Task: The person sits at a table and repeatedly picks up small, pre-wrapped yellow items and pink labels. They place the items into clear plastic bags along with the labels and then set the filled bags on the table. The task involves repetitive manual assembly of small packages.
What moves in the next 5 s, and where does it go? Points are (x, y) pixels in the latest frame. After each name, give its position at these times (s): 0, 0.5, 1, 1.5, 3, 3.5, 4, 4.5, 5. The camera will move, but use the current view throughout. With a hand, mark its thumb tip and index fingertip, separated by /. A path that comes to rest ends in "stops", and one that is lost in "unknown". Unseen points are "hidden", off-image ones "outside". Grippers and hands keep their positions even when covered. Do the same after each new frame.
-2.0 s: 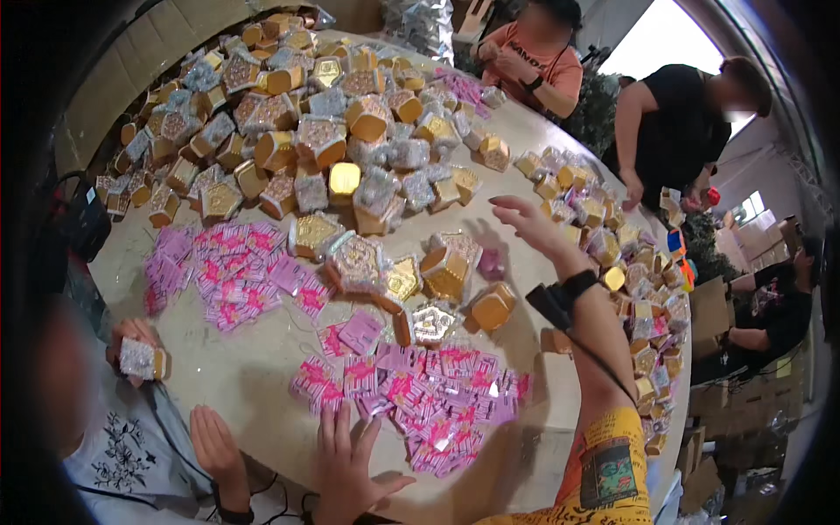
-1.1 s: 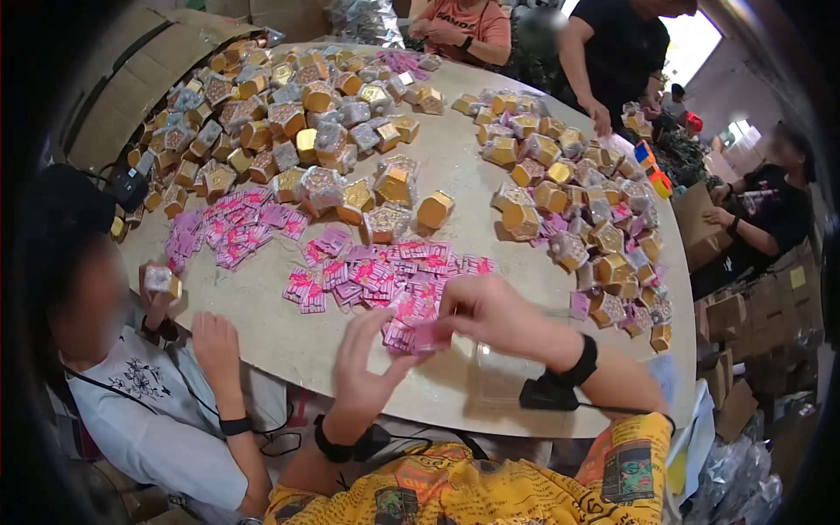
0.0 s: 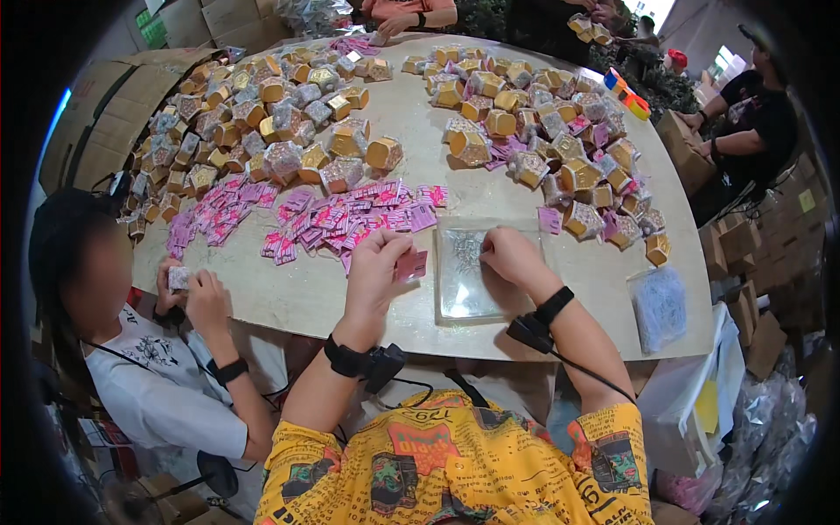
pink paper label: (411, 265) (444, 253) (453, 261) (486, 248) (517, 270) hidden hidden hidden hidden
wrapped gold house ornament: (383, 154) (383, 154) (383, 154) (383, 154) (383, 154) (383, 154) (390, 152) (419, 188) (419, 200)
left hand: (408, 239)/(407, 243) (438, 224)/(441, 227) (451, 229)/(456, 232) (485, 226)/(492, 230) (485, 261)/(491, 249) (503, 247)/(499, 253) (396, 148)/(380, 133) (403, 165)/(417, 167) (402, 172)/(418, 174)
right hand: (489, 253)/(489, 249) (478, 243)/(477, 233) (507, 253)/(511, 248) (507, 260)/(512, 263) (508, 256)/(508, 259) (514, 251)/(509, 241) (546, 244)/(546, 235) (482, 206)/(481, 202) (458, 210)/(458, 207)

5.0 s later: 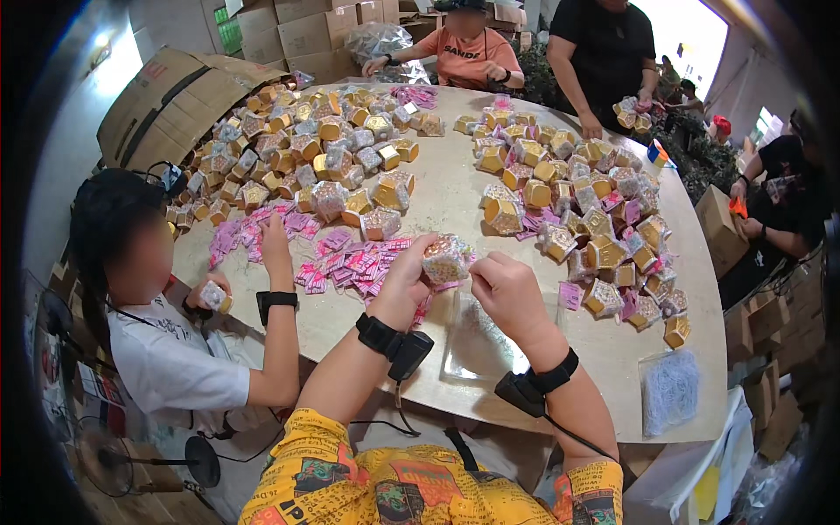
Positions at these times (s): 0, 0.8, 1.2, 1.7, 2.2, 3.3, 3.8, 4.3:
wrapped gold house ornament: (445, 260) (449, 259) (449, 261) (452, 272) (594, 192) hidden hidden hidden
left hand: (434, 231)/(449, 236) (438, 230)/(453, 232) (440, 233)/(453, 236) (440, 246)/(454, 247) (467, 265)/(471, 258) (456, 258)/(457, 255) (453, 257)/(455, 240) (448, 261)/(442, 252)
right hand: (476, 276)/(476, 273) (480, 277)/(481, 275) (475, 283)/(483, 284) (471, 286)/(472, 290) (619, 208)/(624, 202) (524, 341)/(525, 338) (527, 337)/(525, 336) (529, 308)/(532, 309)

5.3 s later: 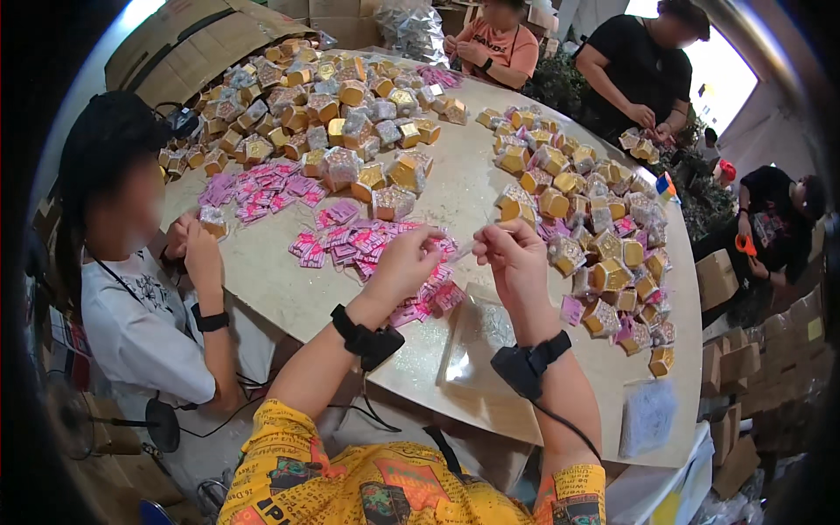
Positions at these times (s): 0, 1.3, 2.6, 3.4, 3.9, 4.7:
wrapped gold house ornament: (392, 202) (392, 202) (462, 228) (464, 251) (465, 251) (466, 279)
pink paper label: (444, 247) hidden hidden hidden hidden (477, 306)
left hand: (444, 257)/(442, 236) (510, 330)/(510, 321) (457, 251)/(461, 202) (457, 276)/(464, 222) (460, 275)/(467, 223) (461, 299)/(470, 254)
right hand: (493, 229)/(491, 227) (527, 328)/(526, 328) (527, 263)/(527, 261) (504, 265)/(503, 262) (497, 267)/(499, 263) (486, 288)/(492, 288)

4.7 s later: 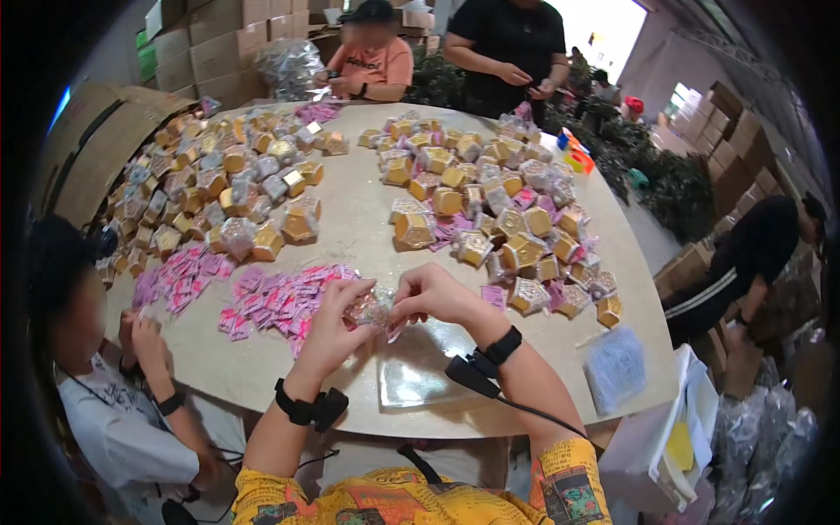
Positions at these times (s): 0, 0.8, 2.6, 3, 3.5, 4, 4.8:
pink paper label: hidden hidden hidden hidden (369, 331) (348, 306) (340, 317)
left hand: (376, 329)/(371, 284) (405, 384)/(413, 344) (420, 356)/(417, 353) (420, 356)/(417, 351) (365, 349)/(369, 321) (337, 309)/(339, 300) (326, 321)/(330, 309)
right hand: (394, 311)/(401, 309) (443, 365)/(447, 357) (439, 349)/(440, 345) (437, 344)/(437, 338) (439, 341)/(440, 340) (394, 311)/(398, 312) (382, 288)/(382, 284)

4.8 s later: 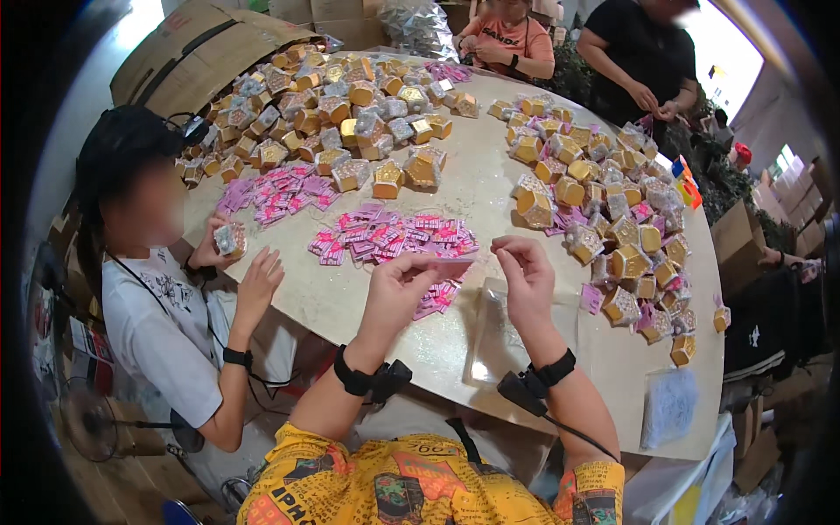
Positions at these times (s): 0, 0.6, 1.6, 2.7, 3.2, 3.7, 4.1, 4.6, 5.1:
wrapped gold house ornament: (424, 169) (424, 169) (424, 169) (427, 160) (477, 210) (483, 217) stops
pink paper label: (450, 269) (479, 318) hidden hidden hidden hidden hidden hidden hidden
left hand: (436, 269)/(442, 258) (484, 282)/(484, 279) (492, 288)/(490, 288) (427, 183)/(439, 157) (471, 235)/(478, 188) (474, 241)/(484, 192) (473, 243)/(490, 197) stops
right hand: (501, 253)/(501, 248) (504, 270)/(499, 272) (511, 292)/(508, 292) (537, 274)/(540, 270) (506, 232)/(508, 229) (512, 243)/(514, 241) (511, 249)/(514, 248) stops

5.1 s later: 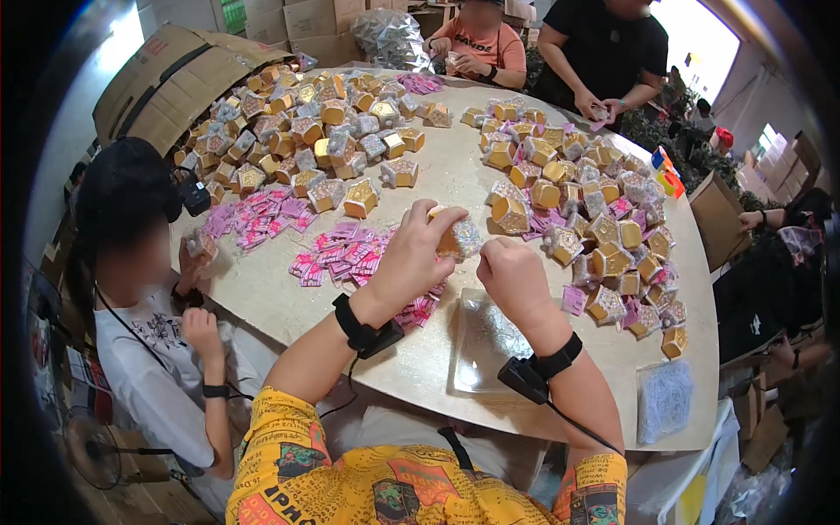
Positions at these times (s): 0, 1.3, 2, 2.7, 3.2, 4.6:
wrapped gold house ornament: (457, 235) (594, 238) hidden hidden hidden hidden
pink paper label: hidden hidden (429, 240) (461, 279) (467, 282) (507, 332)
left hand: (448, 257)/(460, 213) (435, 297)/(438, 265) (440, 257)/(434, 232) (451, 257)/(465, 266) (462, 273)/(469, 265) (504, 311)/(515, 291)
right hand: (485, 261)/(490, 261) (584, 236)/(597, 222) (522, 334)/(522, 327) (522, 294)/(528, 284) (510, 287)/(518, 283) (524, 302)/(521, 304)

